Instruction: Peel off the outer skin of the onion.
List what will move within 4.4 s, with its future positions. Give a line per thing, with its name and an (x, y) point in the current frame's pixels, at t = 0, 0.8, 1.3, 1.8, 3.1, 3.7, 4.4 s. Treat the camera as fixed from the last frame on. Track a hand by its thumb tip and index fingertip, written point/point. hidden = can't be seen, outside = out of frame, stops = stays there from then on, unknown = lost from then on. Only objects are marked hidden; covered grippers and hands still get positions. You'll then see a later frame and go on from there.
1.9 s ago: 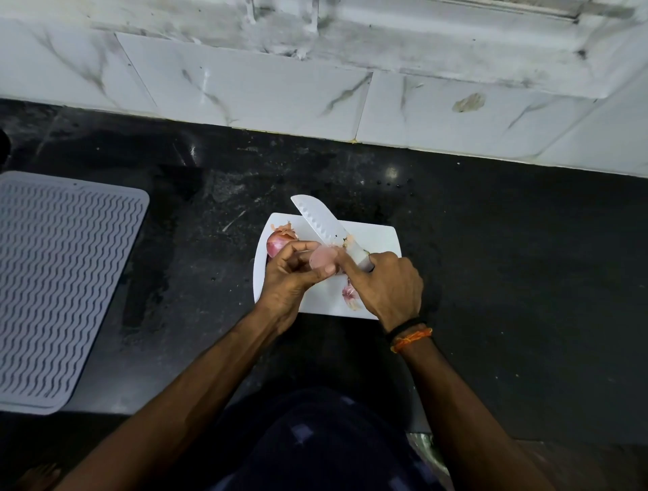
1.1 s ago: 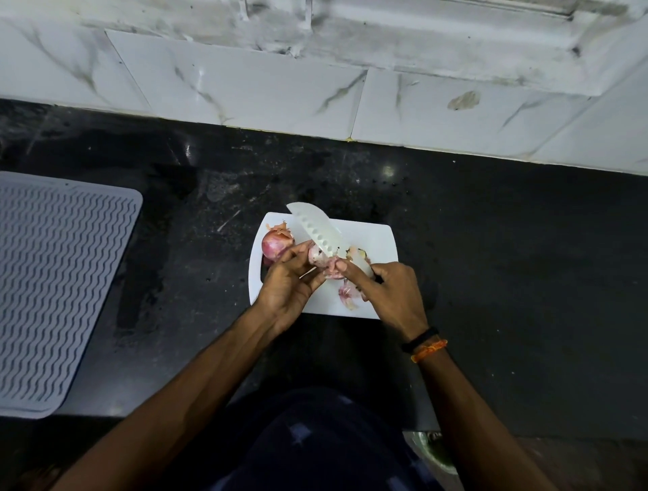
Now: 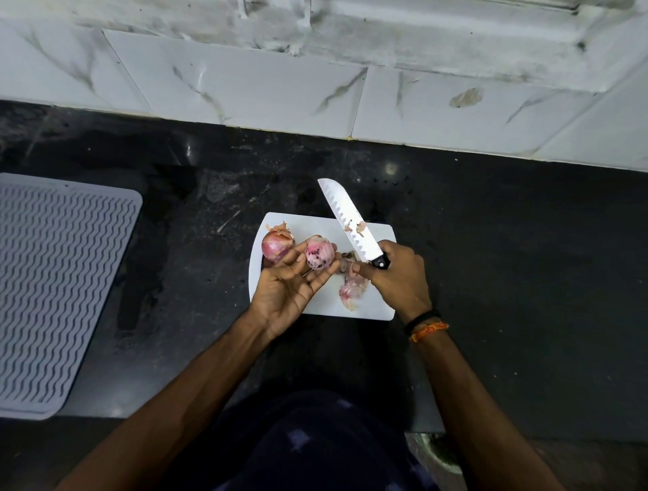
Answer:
kitchen knife with black handle: (354, 225) (349, 226) (341, 228) (348, 225) (352, 221) (347, 227) (341, 226)
left hand: (312, 259)/(323, 245) (315, 259)/(330, 245) (318, 259)/(337, 247) (321, 256)/(336, 247) (325, 276)/(325, 236) (328, 273)/(328, 236) (329, 261)/(314, 236)
right hand: (350, 266)/(366, 255) (363, 270)/(370, 275) (350, 258)/(364, 273) (356, 252)/(376, 279) (353, 254)/(368, 277) (349, 251)/(364, 272) (343, 256)/(347, 273)

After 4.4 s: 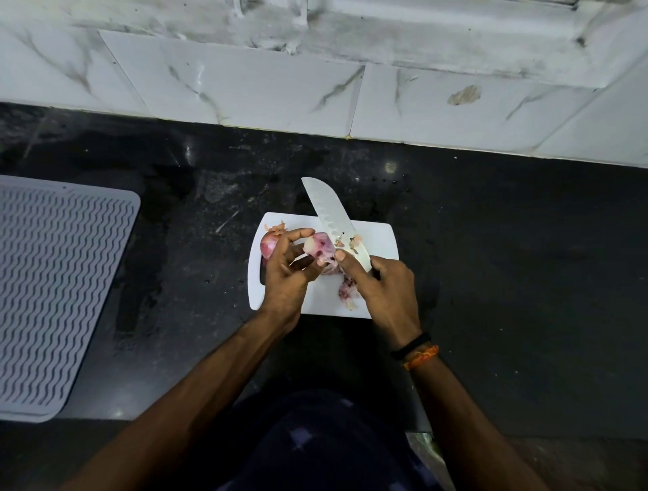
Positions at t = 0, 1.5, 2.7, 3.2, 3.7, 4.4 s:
left hand: (328, 260)/(313, 235) (323, 255)/(320, 230) (323, 263)/(320, 232) (320, 262)/(317, 236) (317, 258)/(319, 233) (310, 252)/(319, 233)
right hand: (341, 256)/(345, 272) (347, 255)/(345, 270) (347, 257)/(350, 267) (347, 255)/(360, 275) (334, 245)/(354, 265) (347, 248)/(363, 275)

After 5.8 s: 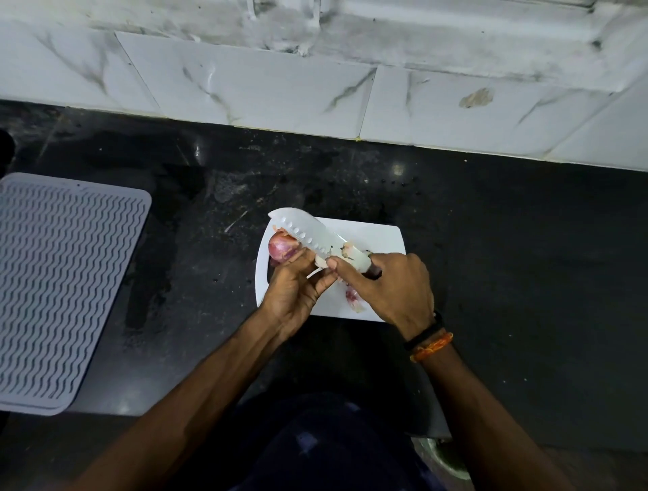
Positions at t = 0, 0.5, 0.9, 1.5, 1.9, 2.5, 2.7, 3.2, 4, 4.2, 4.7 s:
kitchen knife with black handle: (326, 244) (362, 224) (368, 217) (368, 214) (366, 214) (379, 208) (380, 209) (358, 222) (357, 217) stops
small pale pink onion: (320, 259) (332, 251) (331, 250) (334, 251) (329, 249) (333, 256) (333, 253) (336, 246) stops
left hand: (321, 251)/(329, 240) (320, 251)/(327, 238) (321, 253)/(329, 239) (323, 247)/(333, 241) (323, 246)/(330, 244) (334, 274)/(340, 240) (340, 274)/(338, 237) (350, 267)/(335, 230) (332, 252)/(332, 236) (335, 252)/(332, 234) (327, 247)/(334, 234)
right hand: (337, 260)/(371, 288) (366, 254)/(378, 269) (361, 261)/(372, 254) (367, 266)/(368, 247) (376, 244)/(373, 255) (372, 258)/(377, 237) (377, 258)/(380, 238) (367, 256)/(362, 268) (368, 248)/(369, 269) (362, 245)/(371, 269) (360, 236)/(377, 264)

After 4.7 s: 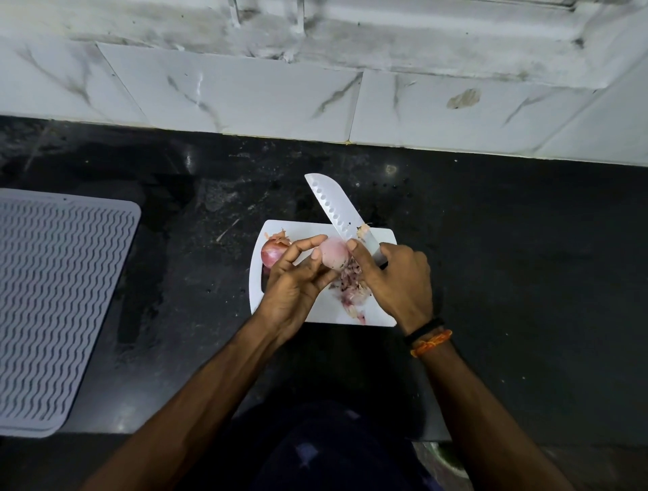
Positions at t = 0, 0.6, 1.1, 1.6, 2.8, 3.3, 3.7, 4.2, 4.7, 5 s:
kitchen knife with black handle: (347, 221) (352, 219) (358, 221) (350, 217) (327, 227) (331, 224) (333, 225) (342, 223) (347, 217) (366, 207)
small pale pink onion: (333, 254) (324, 245) (320, 245) (321, 248) (320, 255) (324, 255) (326, 255) (325, 252) stops
right hand: (352, 242)/(370, 269) (357, 250)/(365, 272) (360, 254)/(373, 265) (357, 259)/(359, 245) (346, 251)/(358, 278) (349, 247)/(367, 277) (340, 247)/(366, 276) (347, 251)/(358, 275) (353, 256)/(359, 261) (353, 255)/(357, 245)

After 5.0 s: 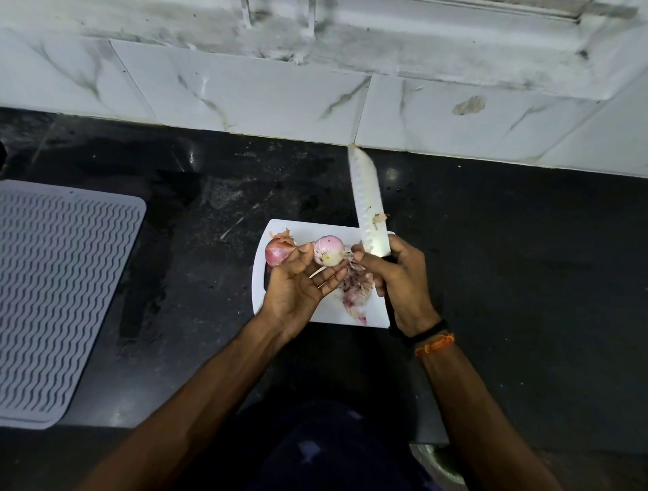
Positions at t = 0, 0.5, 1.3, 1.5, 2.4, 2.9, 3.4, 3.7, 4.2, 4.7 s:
kitchen knife with black handle: (372, 209) (377, 213) (353, 220) (346, 226) (334, 231) (329, 234) (357, 234) (364, 234) (373, 237) (371, 231)
small pale pink onion: (328, 250) (325, 249) (328, 250) (329, 250) (321, 254) (322, 258) (328, 261) (334, 266) (333, 269) (329, 266)
left hand: (318, 248)/(328, 248) (317, 253)/(318, 245) (325, 255)/(325, 245) (327, 250)/(329, 247) (330, 257)/(320, 245) (331, 275)/(319, 250) (334, 278)/(321, 250) (338, 278)/(331, 246) stops
right hand: (358, 256)/(361, 246) (361, 264)/(373, 247) (359, 271)/(360, 259) (363, 270)/(372, 273) (354, 259)/(373, 285) (349, 258)/(364, 281) (378, 237)/(380, 284) (375, 246)/(397, 285) (356, 275)/(367, 266) (363, 280)/(363, 270)

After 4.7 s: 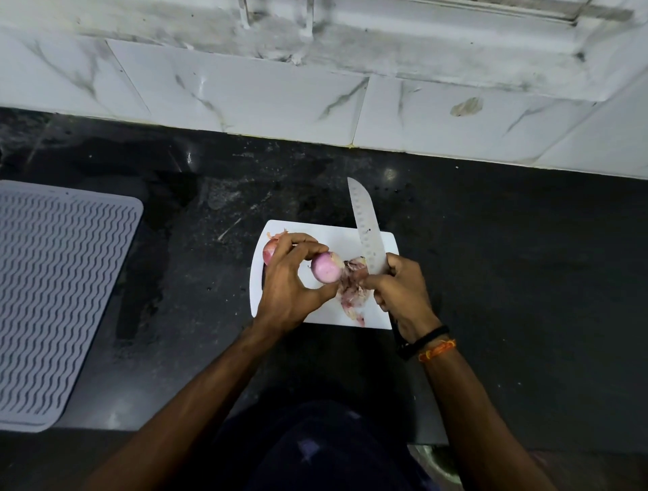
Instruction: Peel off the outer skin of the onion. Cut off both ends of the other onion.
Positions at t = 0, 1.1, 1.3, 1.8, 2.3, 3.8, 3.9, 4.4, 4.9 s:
kitchen knife with black handle: (370, 232) (331, 237) (325, 246) (335, 235) (333, 236) (366, 241) (364, 239) (354, 237) (376, 243)
small pale pink onion: (327, 267) (325, 269) (323, 270) (327, 268) (324, 266) (308, 217) (307, 211) (306, 230) (305, 235)
left hand: (339, 279)/(325, 251) (347, 282)/(327, 255) (345, 280)/(324, 248) (344, 281)/(332, 254) (341, 279)/(329, 253) (324, 231)/(310, 206) (321, 224)/(309, 199) (314, 238)/(304, 218) (318, 224)/(305, 199)
right hand: (361, 282)/(362, 272) (346, 264)/(359, 282) (344, 268)/(356, 285) (349, 266)/(363, 278) (341, 260)/(362, 284) (361, 285)/(366, 272) (361, 283)/(366, 269) (352, 276)/(358, 265) (370, 278)/(378, 271)

